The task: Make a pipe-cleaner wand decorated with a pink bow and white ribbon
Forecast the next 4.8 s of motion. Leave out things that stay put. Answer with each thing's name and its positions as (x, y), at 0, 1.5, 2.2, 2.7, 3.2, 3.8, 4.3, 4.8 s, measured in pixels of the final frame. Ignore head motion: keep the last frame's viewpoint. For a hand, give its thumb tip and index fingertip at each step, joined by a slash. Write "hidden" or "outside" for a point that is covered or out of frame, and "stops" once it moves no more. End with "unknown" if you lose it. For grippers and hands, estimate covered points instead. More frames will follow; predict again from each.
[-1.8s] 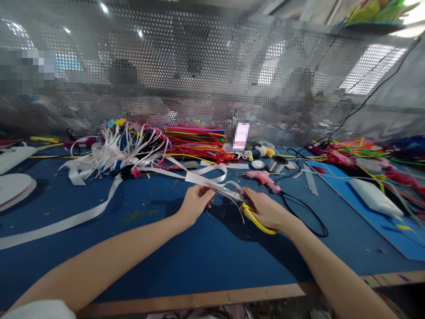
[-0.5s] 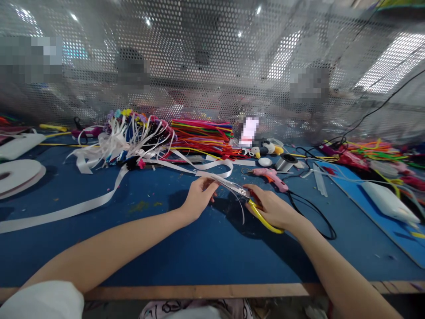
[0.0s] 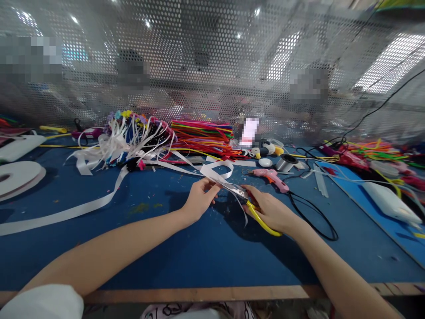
short white ribbon piece: (220, 180) (227, 186) (229, 191) (231, 192) (233, 193) (232, 195) (228, 198) (229, 198)

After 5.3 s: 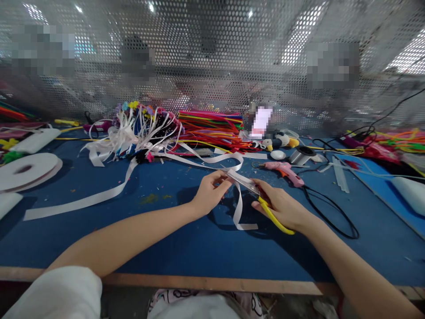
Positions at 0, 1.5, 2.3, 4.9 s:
yellow and red scissors: (259, 192) (265, 179) (248, 184) (247, 189)
short white ribbon piece: (239, 191) (231, 185) (232, 204) (214, 193)
thin white ribbon strip: hidden (240, 181) hidden (232, 192)
left hand: (234, 179)/(233, 183) (212, 168)/(210, 173) (230, 165)/(221, 170) (219, 191)/(216, 195)
right hand: (251, 202)/(249, 184) (258, 185)/(267, 166) (251, 195)/(249, 178) unknown

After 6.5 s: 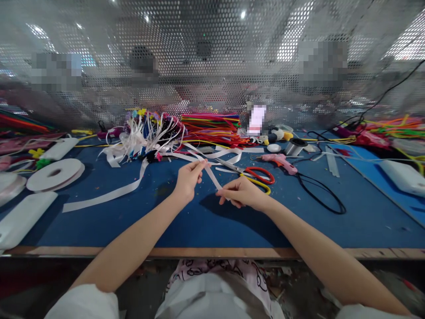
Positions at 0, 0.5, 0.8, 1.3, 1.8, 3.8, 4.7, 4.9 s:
yellow and red scissors: (242, 173) (242, 171) (244, 171) (252, 160) (285, 147) hidden (244, 169) (242, 170)
short white ribbon piece: (213, 178) (219, 189) (220, 188) (215, 188) (209, 191) (230, 176) (221, 174) (222, 174)
left hand: (210, 162)/(211, 164) (222, 172)/(223, 175) (222, 174)/(223, 176) (217, 174)/(218, 175) (209, 172)/(208, 165) (218, 150)/(210, 145) (220, 168)/(221, 169) (220, 168)/(221, 170)
right hand: (218, 192)/(220, 203) (249, 174)/(250, 172) (253, 177)/(253, 177) (260, 163)/(258, 163) (266, 147)/(278, 157) unknown

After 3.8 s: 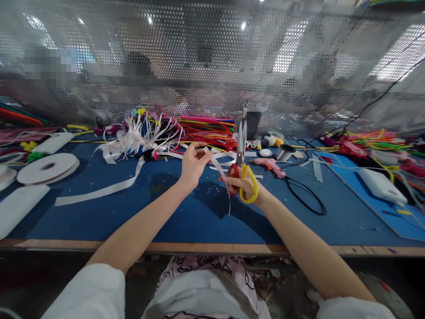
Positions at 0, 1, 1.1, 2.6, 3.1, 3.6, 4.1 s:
yellow and red scissors: hidden (235, 169) (233, 169) (242, 166) (236, 180) stops
short white ribbon piece: (222, 175) (215, 173) (216, 174) (198, 161) (201, 161) stops
left hand: (213, 151)/(206, 146) (214, 168)/(215, 169) (214, 168)/(215, 169) (209, 162)/(208, 164) (208, 163)/(206, 165) (213, 167)/(211, 169) (214, 167)/(211, 169)

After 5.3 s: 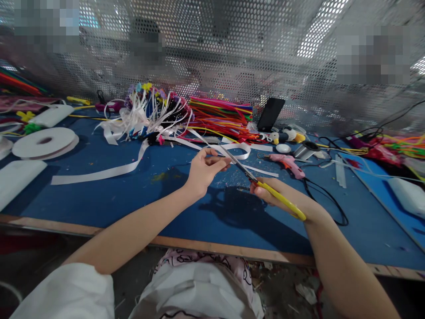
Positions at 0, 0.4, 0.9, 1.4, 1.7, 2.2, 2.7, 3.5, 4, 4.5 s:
left hand: (229, 160)/(215, 156) (231, 158)/(213, 157) (224, 153)/(225, 158) (226, 156)/(226, 160) (229, 158)/(228, 163) (231, 159)/(230, 163) (231, 158)/(231, 162) (228, 161)/(229, 165) stops

